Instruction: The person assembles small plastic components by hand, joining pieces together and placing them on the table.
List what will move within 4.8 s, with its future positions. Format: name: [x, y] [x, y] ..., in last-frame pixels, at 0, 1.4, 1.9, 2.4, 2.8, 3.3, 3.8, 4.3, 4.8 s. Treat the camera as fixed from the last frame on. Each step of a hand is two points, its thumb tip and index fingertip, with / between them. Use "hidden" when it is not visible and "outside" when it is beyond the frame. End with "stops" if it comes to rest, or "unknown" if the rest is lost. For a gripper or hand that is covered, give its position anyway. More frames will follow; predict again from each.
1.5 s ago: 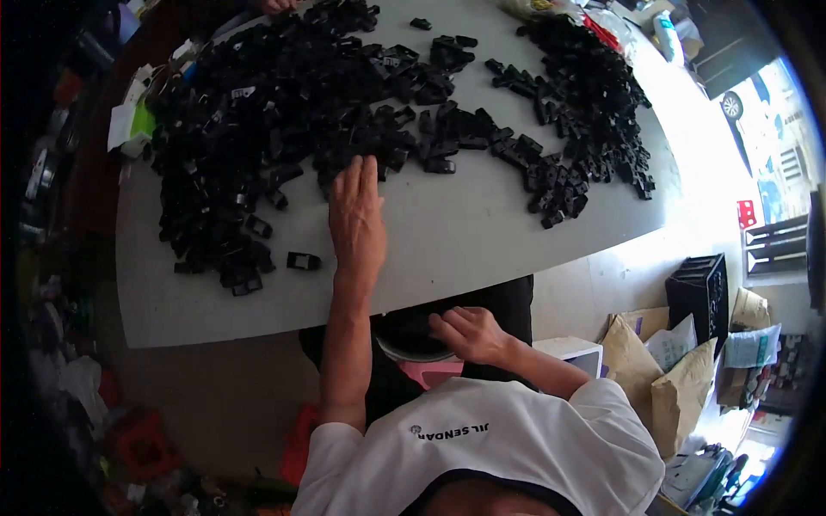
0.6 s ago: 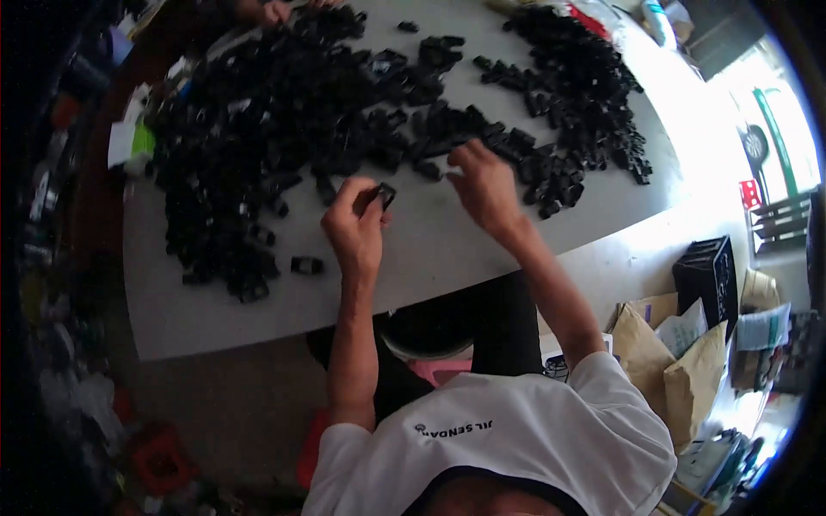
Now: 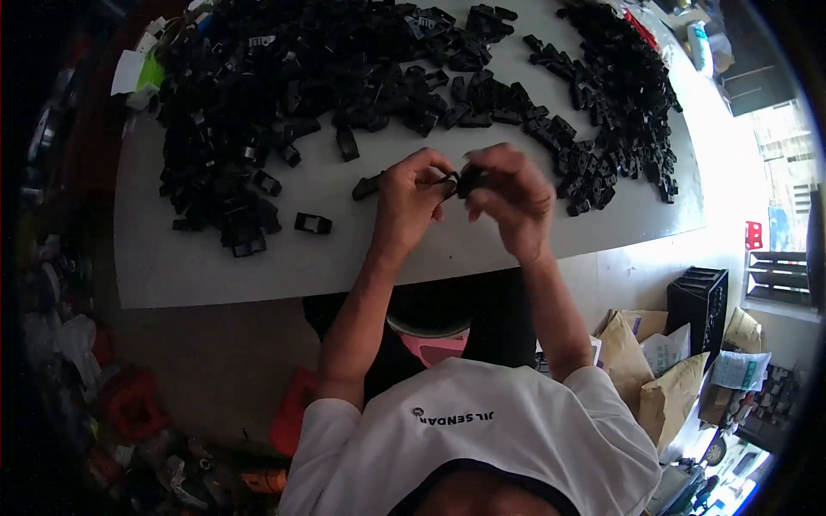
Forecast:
black plastic housing: [447, 184] [466, 214] hidden hidden hidden hidden hidden hidden hidden
black plastic insert: [471, 178] [483, 218] hidden hidden hidden hidden hidden hidden hidden
black plastic housing: [368, 186] [368, 186] [416, 171] [429, 172] [442, 176] [444, 186] hidden hidden hidden
black plastic insert: [475, 121] [475, 121] [475, 121] [465, 170] [465, 174] [466, 186] hidden hidden hidden
black plastic housing: [346, 142] [346, 142] [346, 142] [346, 142] [346, 142] [346, 142] [363, 150] [379, 157] [353, 163]
left hand: [454, 184]/[457, 175] [441, 197]/[440, 168] [417, 179]/[413, 164] [442, 185]/[446, 154] [456, 191]/[457, 163] [456, 186]/[463, 165] [374, 165]/[363, 132] [373, 166]/[369, 148] [353, 175]/[350, 158]
right hand: [473, 190]/[476, 160] [481, 233]/[482, 221] [487, 197]/[487, 184] [487, 172]/[480, 155] [475, 187]/[470, 173] [469, 195]/[466, 183] [446, 302]/[435, 290] [488, 127]/[475, 104] [459, 154]/[459, 135]

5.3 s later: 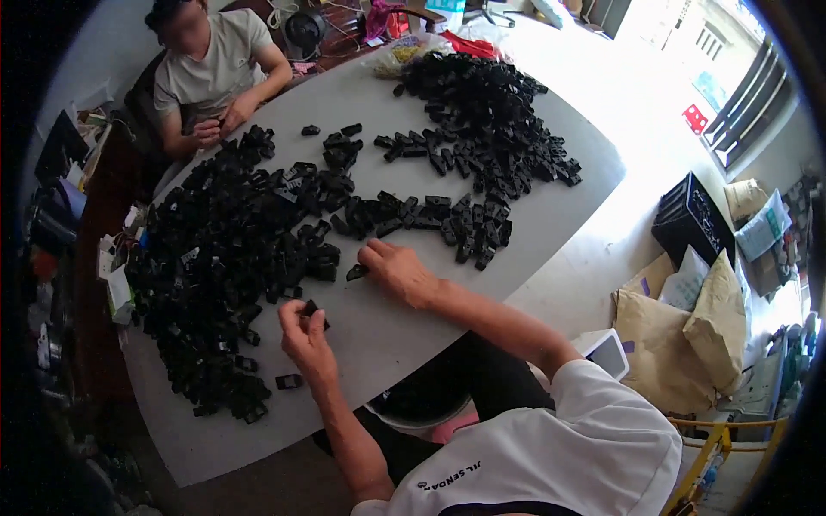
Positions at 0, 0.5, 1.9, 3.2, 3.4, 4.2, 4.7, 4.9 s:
black plastic housing: [314, 313] [340, 305] hidden hidden hidden hidden hidden hidden
black plastic insert: [357, 272] [359, 295] hidden hidden hidden hidden hidden hidden
black plastic housing: [289, 381] [289, 381] [297, 379] [338, 301] [335, 302] [361, 311] hidden hidden
black plastic insert: hidden hidden hidden [351, 286] [356, 287] [380, 308] hidden hidden
left hand: [318, 312]/[302, 306] [350, 310]/[341, 294] [307, 389]/[289, 366] [354, 301]/[349, 282] [356, 303]/[349, 284] [345, 301]/[325, 270] [333, 303]/[318, 271] [330, 308]/[311, 283]
right hand: [369, 280]/[366, 264] [363, 308]/[351, 295] [420, 390]/[416, 378] [361, 293]/[346, 278] [360, 295]/[347, 283] [385, 318]/[388, 313] [424, 386]/[417, 378] [417, 370]/[409, 366]

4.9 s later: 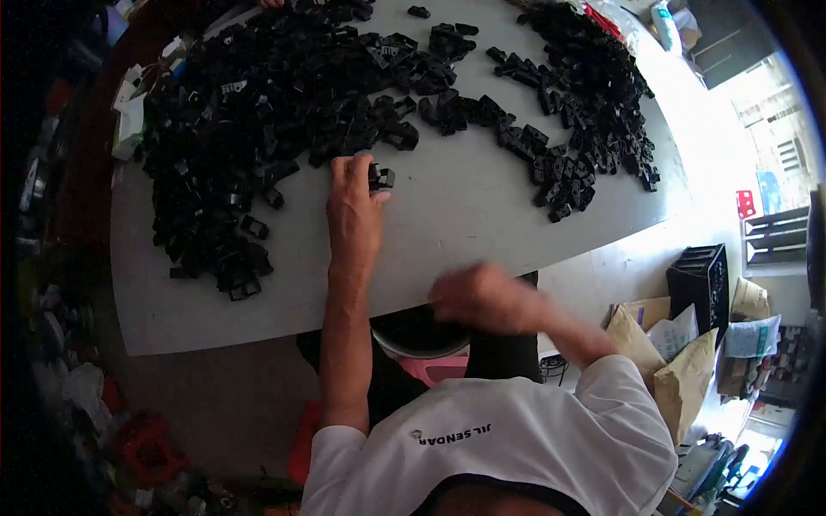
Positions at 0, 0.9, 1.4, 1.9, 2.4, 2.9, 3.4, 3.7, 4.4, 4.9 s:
black plastic housing: [381, 178] [401, 184] [403, 189] [422, 200] hidden hidden hidden hidden hidden hidden
black plastic insert: hidden [458, 156] [423, 186] [432, 205] hidden hidden hidden hidden hidden hidden
black plastic housing: hidden hidden [366, 179] [366, 179] [393, 185] [385, 176] [384, 186] [393, 182] [393, 195] [397, 193]
black plastic insert: hidden [441, 130] [441, 130] [441, 130] [441, 130] [441, 130] [473, 114] [495, 104] [425, 189] [427, 190]
left hand: [376, 197]/[368, 162] [405, 188]/[405, 165] [416, 197]/[417, 176] [416, 193]/[416, 174] [394, 196]/[386, 171] [390, 185]/[376, 166] [396, 195]/[381, 172] [401, 194]/[389, 170] [413, 204]/[410, 185] [413, 198]/[412, 185]
right hand: [447, 298]/[440, 291] [463, 162]/[462, 145] [425, 197]/[416, 177] [435, 208]/[439, 201] [448, 338]/[446, 323] [450, 252]/[434, 229] [448, 155]/[451, 142] [491, 128]/[501, 104] [422, 202]/[416, 180] [421, 201]/[413, 181]

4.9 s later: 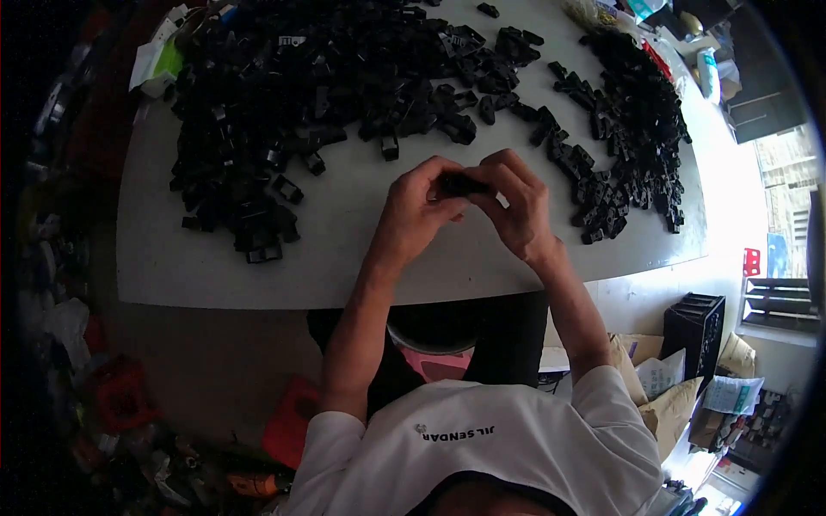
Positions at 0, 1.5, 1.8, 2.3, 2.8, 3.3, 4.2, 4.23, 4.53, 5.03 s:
black plastic housing: [390, 147] hidden hidden [392, 173] [455, 167] [443, 191] hidden hidden hidden hidden
black plastic insert: hidden hidden hidden hidden [539, 142] [468, 187] hidden hidden hidden hidden
black plastic housing: hidden hidden hidden hidden hidden hidden hidden hidden [417, 125] [391, 129]
left hand: [464, 192]/[465, 179] [396, 180]/[400, 157] [387, 181]/[399, 167] [382, 190]/[382, 164] [450, 179]/[443, 158] [460, 200]/[460, 178] [446, 178]/[444, 135] [428, 163]/[422, 125] [410, 136]/[409, 110] [388, 138]/[389, 126]
right hand: [471, 197]/[469, 175] [449, 339]/[438, 323] [538, 147]/[539, 135] [515, 150]/[516, 140] [537, 148]/[538, 134] [469, 198]/[463, 176] [477, 295]/[474, 283] [467, 312]/[461, 300] [490, 304]/[484, 281] [549, 124]/[550, 115]

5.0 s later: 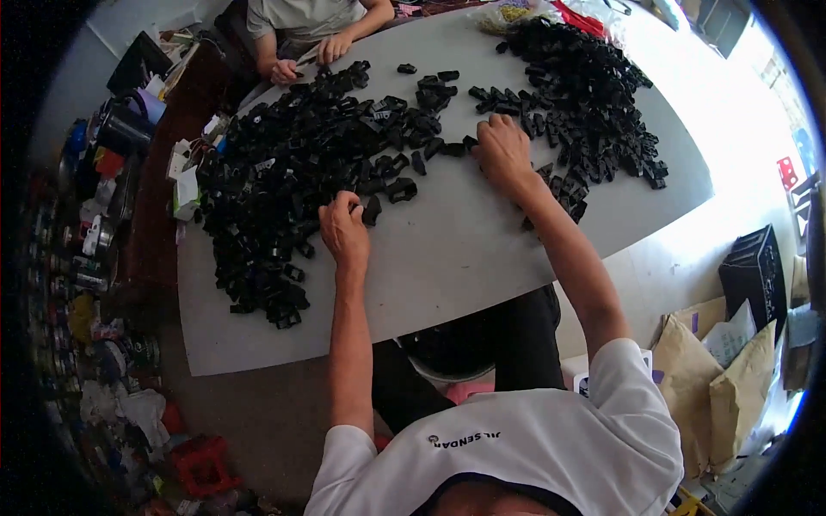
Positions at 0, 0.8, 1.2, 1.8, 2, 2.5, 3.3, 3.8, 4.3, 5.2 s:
black plastic housing: [354, 206] [386, 223] [387, 228] [395, 230] [406, 230] [418, 266] stops
black plastic insert: [472, 144] [410, 210] [412, 223] [416, 228] [426, 231] hidden hidden hidden hidden hidden
black plastic housing: [372, 210] [372, 210] [372, 210] [372, 210] [372, 210] [374, 203] [390, 213] [402, 214] [400, 223] [435, 275]
black plastic insert: hidden hidden hidden hidden hidden hidden [455, 159] [415, 206] [414, 221] hidden
left hand: [358, 212]/[353, 203] [403, 226]/[403, 210] [409, 237]/[406, 219] [405, 228]/[403, 218] [409, 226]/[405, 214] [373, 216]/[367, 204] [390, 215]/[394, 199] [408, 224]/[408, 202] [406, 218]/[402, 206] [402, 233]/[389, 203]
right hand: [482, 145]/[478, 137] [417, 220]/[408, 201] [416, 231]/[407, 213] [415, 238]/[418, 226] [423, 236]/[430, 228] [494, 157]/[485, 150] [465, 160]/[452, 156] [415, 217]/[402, 199] [410, 230]/[414, 219] [419, 204]/[418, 190]

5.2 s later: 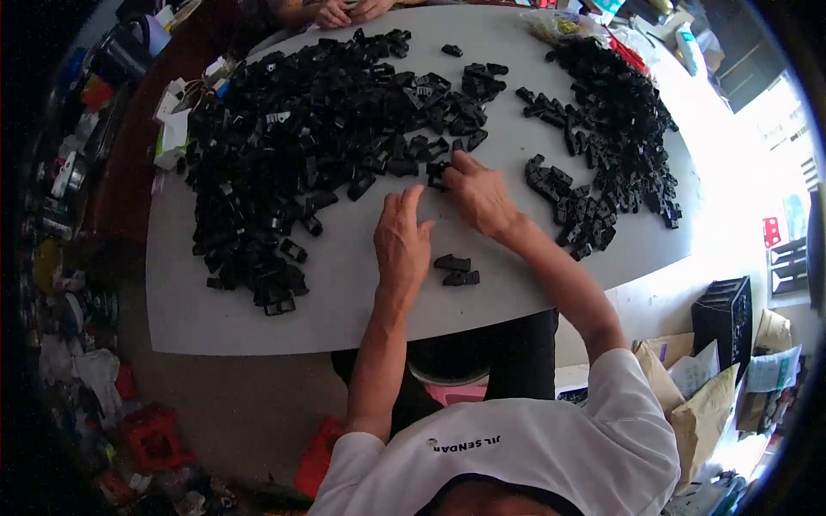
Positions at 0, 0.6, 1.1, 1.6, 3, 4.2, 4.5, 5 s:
black plastic housing: [439, 175] [414, 188] [422, 208] [423, 207] hidden hidden hidden hidden
black plastic insert: [475, 139] [475, 139] [476, 139] [450, 193] hidden hidden hidden hidden
black plastic housing: hidden hidden hidden hidden hidden [425, 199] [438, 227] [440, 222]
left hand: [425, 225]/[420, 190] [425, 200]/[407, 167] [425, 202]/[430, 191] [434, 214]/[432, 196] [438, 367]/[443, 365] [423, 224]/[414, 192] [438, 238]/[432, 215] [433, 240]/[429, 216]
right hand: [448, 197]/[451, 182] [423, 210]/[415, 205] [485, 144]/[475, 128] [448, 206]/[442, 188] [469, 368]/[455, 359] [437, 198]/[436, 187] [447, 236]/[438, 215] [533, 162]/[522, 154]

